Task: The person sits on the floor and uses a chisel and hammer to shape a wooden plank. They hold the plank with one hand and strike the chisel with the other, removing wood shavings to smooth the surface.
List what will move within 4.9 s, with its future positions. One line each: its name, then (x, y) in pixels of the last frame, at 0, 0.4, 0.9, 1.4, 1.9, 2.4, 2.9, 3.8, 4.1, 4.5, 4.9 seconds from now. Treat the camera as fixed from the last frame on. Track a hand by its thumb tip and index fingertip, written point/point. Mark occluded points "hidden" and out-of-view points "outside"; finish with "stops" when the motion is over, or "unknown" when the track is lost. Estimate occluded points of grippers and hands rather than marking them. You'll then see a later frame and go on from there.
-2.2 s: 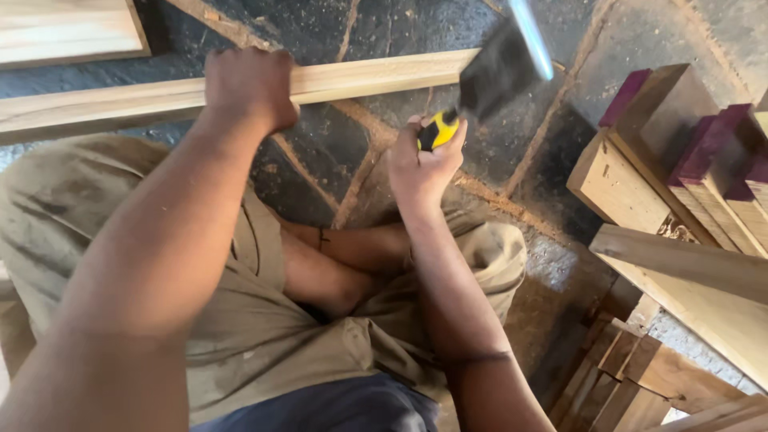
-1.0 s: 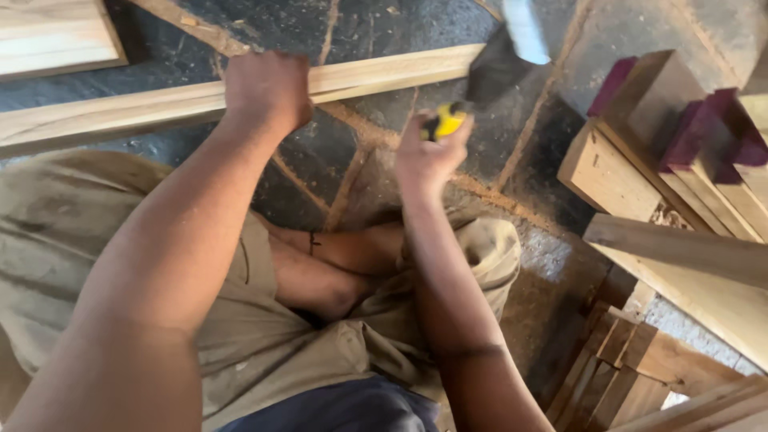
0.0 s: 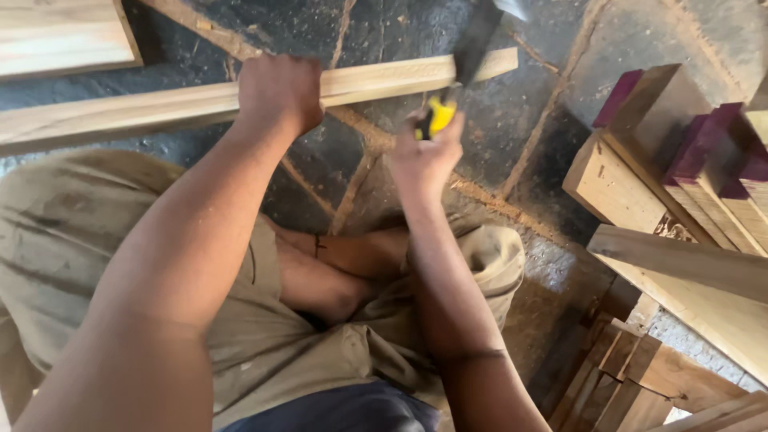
wide chisel with yellow and black handle: (461, 74) (480, 94) (404, 94) (424, 80) (460, 96) (398, 75) (463, 87) (397, 84) (395, 94) (381, 86) (373, 81)
right hand: (411, 122)/(423, 116) (414, 129)/(426, 122) (402, 138)/(424, 122) (394, 131)/(411, 122) (399, 127)/(411, 113) (391, 128)/(408, 116) (408, 129)/(420, 122) (393, 132)/(411, 123) (381, 138)/(396, 130) (382, 133)/(398, 118) (374, 131)/(395, 116)

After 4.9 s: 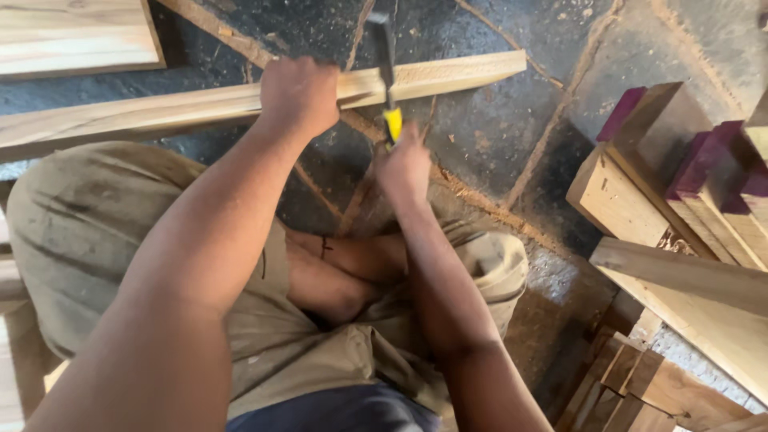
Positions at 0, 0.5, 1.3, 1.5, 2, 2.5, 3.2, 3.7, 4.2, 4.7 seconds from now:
long narrow wooden plank: (246, 101) (243, 105) (245, 100) (244, 99) (243, 103) (251, 101) (303, 108) (298, 103) stops
wide chisel with yellow and black handle: (389, 89) (439, 80) (442, 82) (383, 88) (439, 82) (527, 100) (481, 96) (507, 98) (477, 101) (444, 87)
left hand: (324, 100)/(326, 87) (324, 101)/(326, 89) (326, 102)/(327, 87) (325, 98)/(327, 85) (325, 103)/(326, 85) (270, 115)/(269, 96) (326, 107)/(333, 93) (323, 110)/(326, 91) stops
right hand: (387, 137)/(408, 123) (402, 133)/(421, 125) (397, 132)/(411, 123) (383, 137)/(401, 126) (402, 137)/(415, 129) (466, 138)/(479, 133) (447, 133)/(456, 132) (440, 134)/(452, 126) (426, 135)/(441, 129) (430, 133)/(445, 118)

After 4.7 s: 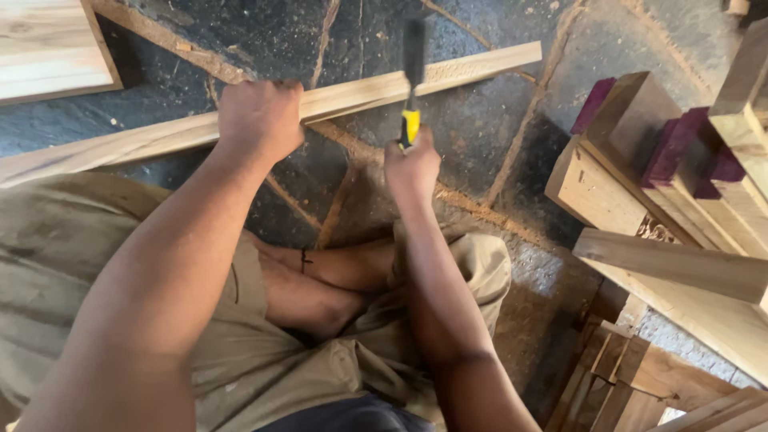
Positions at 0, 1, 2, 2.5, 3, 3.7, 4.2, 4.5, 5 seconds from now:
wide chisel with yellow and black handle: (413, 90) (416, 88) (465, 107) (385, 88) (420, 83) (407, 79) (446, 87) (418, 82) (438, 82)
right hand: (402, 138)/(417, 122) (402, 136)/(418, 120) (406, 134)/(420, 127) (389, 136)/(400, 123) (396, 131)/(409, 121) (395, 127)/(408, 116) (395, 128)/(406, 124) (386, 130)/(399, 121) (390, 122)/(404, 113)

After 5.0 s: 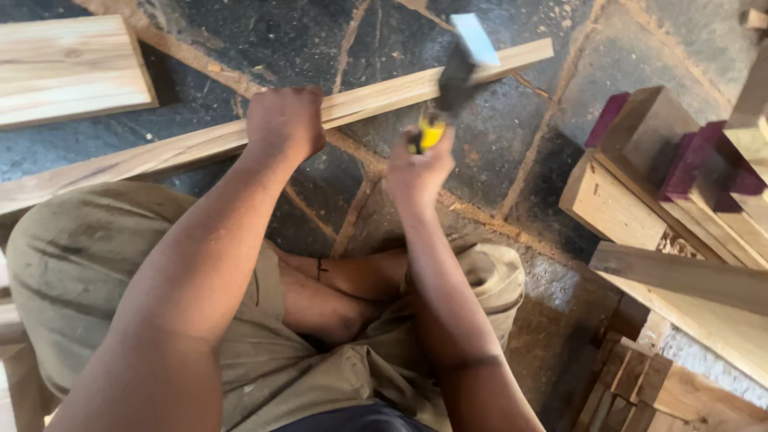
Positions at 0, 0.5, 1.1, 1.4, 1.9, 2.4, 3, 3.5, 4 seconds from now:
wide chisel with yellow and black handle: (448, 98) (394, 102) (453, 115) (444, 89) (420, 107) (396, 102) (426, 111) (372, 92) (428, 88)
right hand: (401, 136)/(415, 128) (392, 148)/(407, 137) (394, 138)/(404, 127) (401, 133)/(412, 128) (389, 146)/(402, 140) (389, 147)/(409, 131) (385, 148)/(400, 139) (373, 141)/(388, 133) (389, 133)/(401, 123)

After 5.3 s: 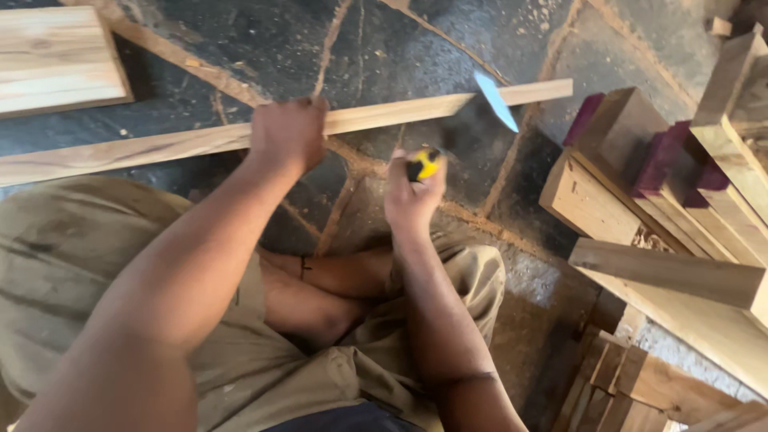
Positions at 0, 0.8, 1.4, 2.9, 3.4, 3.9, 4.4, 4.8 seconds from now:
wide chisel with yellow and black handle: (456, 136) (480, 140) (403, 117) (397, 107) (445, 106) (472, 123) (408, 120) (382, 120)
left hand: (307, 126)/(311, 110) (291, 129)/(297, 113) stops
right hand: (403, 157)/(413, 160) (412, 150)/(422, 147) (389, 157)/(401, 149) (391, 147)/(406, 136) (411, 146)/(420, 139) (418, 142)/(428, 140) (404, 154)/(416, 147) (386, 156)/(400, 147)

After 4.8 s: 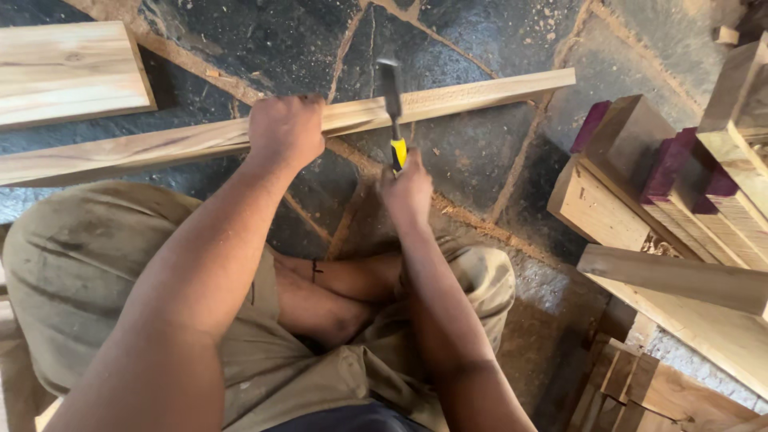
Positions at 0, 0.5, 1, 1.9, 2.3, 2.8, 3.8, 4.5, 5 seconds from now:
long narrow wooden plank: (284, 127) (281, 131) (285, 126) (284, 122) (283, 120) (286, 123) (289, 121) (291, 120) (354, 117)
wide chisel with yellow and black handle: (395, 122) (419, 108) (468, 115) (396, 108) (393, 110) (402, 102) (417, 112) (510, 126) (456, 122)
left hand: (311, 127)/(313, 114) (311, 125)/(313, 115) (314, 128)/(314, 112) (313, 118)/(315, 107) (313, 119)/(315, 106) (310, 118)/(312, 106) (312, 117)/(314, 106) (248, 138)/(240, 136) (311, 140)/(310, 117)
right hand: (398, 158)/(412, 150) (405, 149)/(415, 141) (418, 137)/(429, 135) (385, 148)/(400, 139) (386, 149)/(401, 142) (392, 145)/(406, 138) (395, 155)/(419, 139) (450, 147)/(465, 145) (424, 156)/(430, 154)

